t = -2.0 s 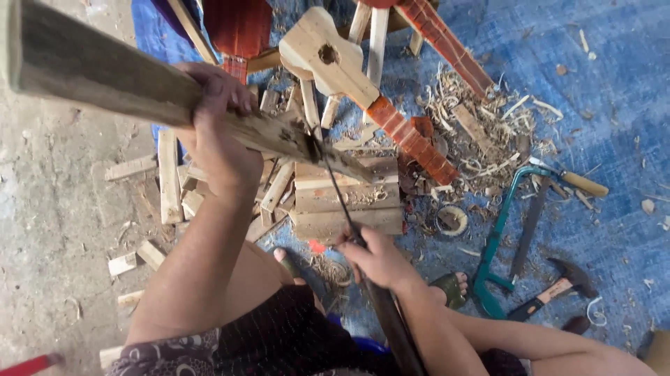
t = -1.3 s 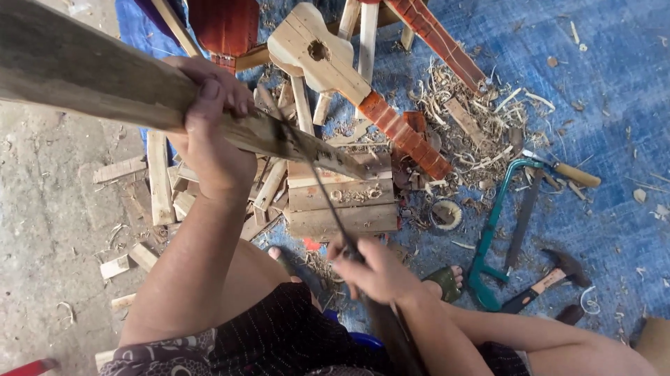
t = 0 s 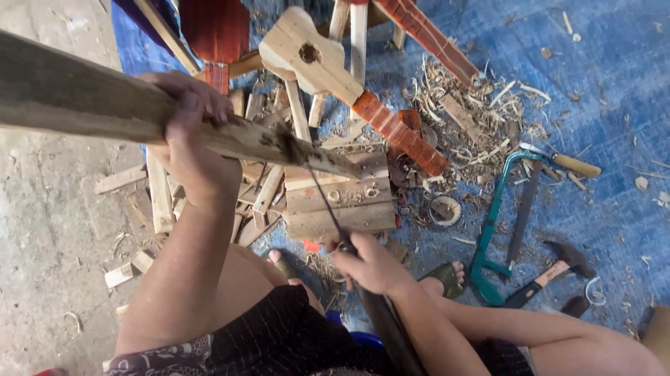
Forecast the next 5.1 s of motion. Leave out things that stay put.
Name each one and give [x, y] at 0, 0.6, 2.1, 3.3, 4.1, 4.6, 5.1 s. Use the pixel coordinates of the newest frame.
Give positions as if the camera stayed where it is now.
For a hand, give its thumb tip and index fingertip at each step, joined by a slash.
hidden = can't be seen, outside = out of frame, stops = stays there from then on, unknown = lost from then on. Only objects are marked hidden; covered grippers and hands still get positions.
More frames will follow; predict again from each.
long wooden pole: [162, 115] [167, 108] [172, 105] [165, 104] [163, 102] [163, 101] [161, 106]
long-handled curved machete: [345, 242] [342, 244] [370, 227] [367, 243] [353, 219] [357, 223] [374, 224]
left hand: [196, 88]/[181, 92] [203, 80]/[181, 80] [209, 78]/[196, 75] [206, 77]/[196, 82] [205, 80]/[189, 72] [205, 81]/[194, 83] [205, 80]/[191, 82]
right hand: [333, 255]/[329, 255] [332, 259]/[329, 258] [356, 243]/[353, 246] [349, 256]/[347, 260] [344, 240]/[340, 239] [347, 241]/[344, 241] [359, 232]/[359, 234]

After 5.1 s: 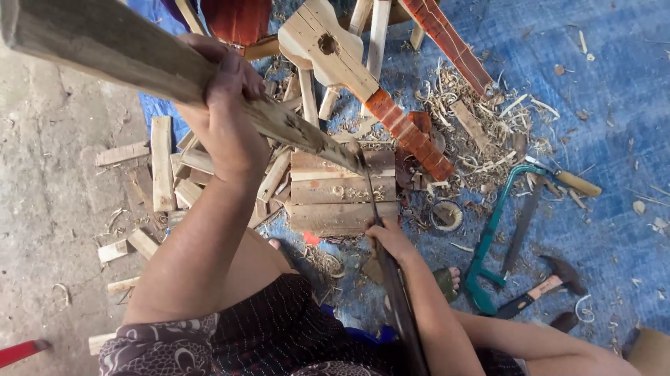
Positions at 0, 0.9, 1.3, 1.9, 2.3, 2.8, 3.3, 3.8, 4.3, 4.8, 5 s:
long wooden pole: [194, 80] [205, 69] [215, 69] [217, 65] [207, 79] [207, 80] [214, 70] [224, 74] stops
long-handled curved machete: [378, 223] [377, 219] [367, 224] [374, 231] [363, 226] [359, 227] [375, 215] [382, 221] [388, 217] [382, 216] [380, 215]
left hand: [240, 59]/[226, 59] [250, 59]/[241, 55] [259, 57]/[249, 58] [261, 60]/[248, 49] [250, 65]/[236, 56] [243, 62]/[233, 55] [253, 71]/[241, 56] [250, 93]/[245, 61] [235, 89]/[240, 55] [224, 86]/[231, 47] [223, 87]/[228, 49]
right hand: [363, 230]/[362, 232] [359, 236]/[355, 237] [353, 251]/[347, 249] [357, 251]/[353, 251] [349, 242]/[345, 241] [347, 243]/[343, 243] [362, 230]/[359, 229] [368, 228]/[366, 229] [373, 229]/[370, 229] [370, 222]/[366, 223] [368, 223]/[363, 223]

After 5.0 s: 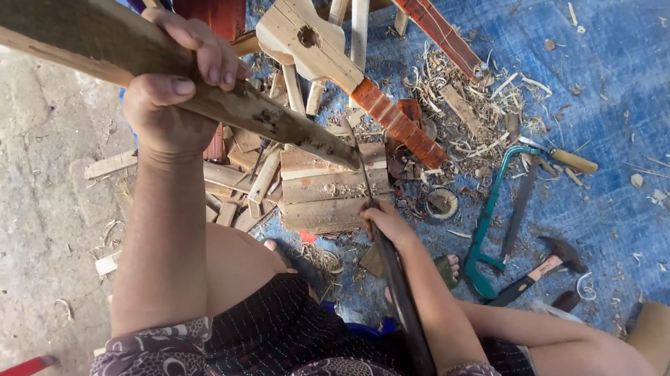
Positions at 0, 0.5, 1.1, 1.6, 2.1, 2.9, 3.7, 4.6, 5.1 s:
long wooden pole: [188, 71] [188, 68] [173, 70] [167, 75] [164, 71] [171, 72] [173, 80] [178, 69] [180, 78]
long-handled curved machete: [373, 207] [368, 209] [364, 215] [367, 212] [360, 210] [356, 233] [349, 216] [365, 218] [349, 226]
left hand: [189, 87]/[190, 47] [224, 54]/[202, 36] [210, 50]/[191, 39] [202, 51]/[184, 44] [204, 57]/[188, 49] [211, 60]/[191, 48] [211, 62]/[193, 52] [219, 60]/[203, 46] [219, 63]/[196, 45]
right hand: [361, 215]/[356, 216] [355, 221]/[351, 220] [351, 224]/[348, 224] [355, 216]/[351, 218] [349, 219]/[347, 222] [342, 252]/[337, 253] [338, 228]/[334, 229] [347, 235]/[345, 237] [339, 242]/[336, 242]

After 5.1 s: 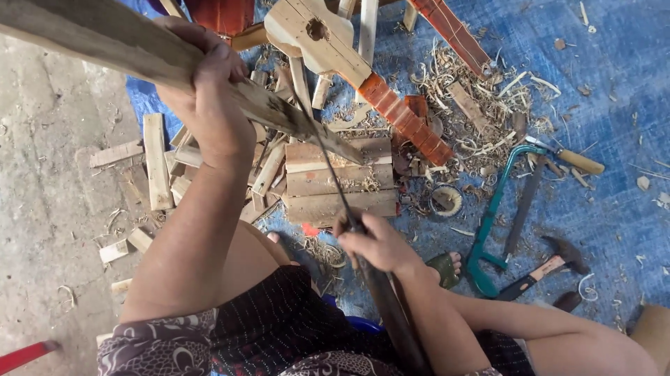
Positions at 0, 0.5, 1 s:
long wooden pole: [188, 68] [243, 54] [310, 51]
long-handled curved machete: [352, 221] [373, 202] [387, 209]
left hand: [228, 54]/[206, 34] [264, 40]/outside [341, 106]/[340, 89]
right hand: [342, 237]/[338, 237] [365, 212]/[360, 213] [379, 217]/[370, 217]

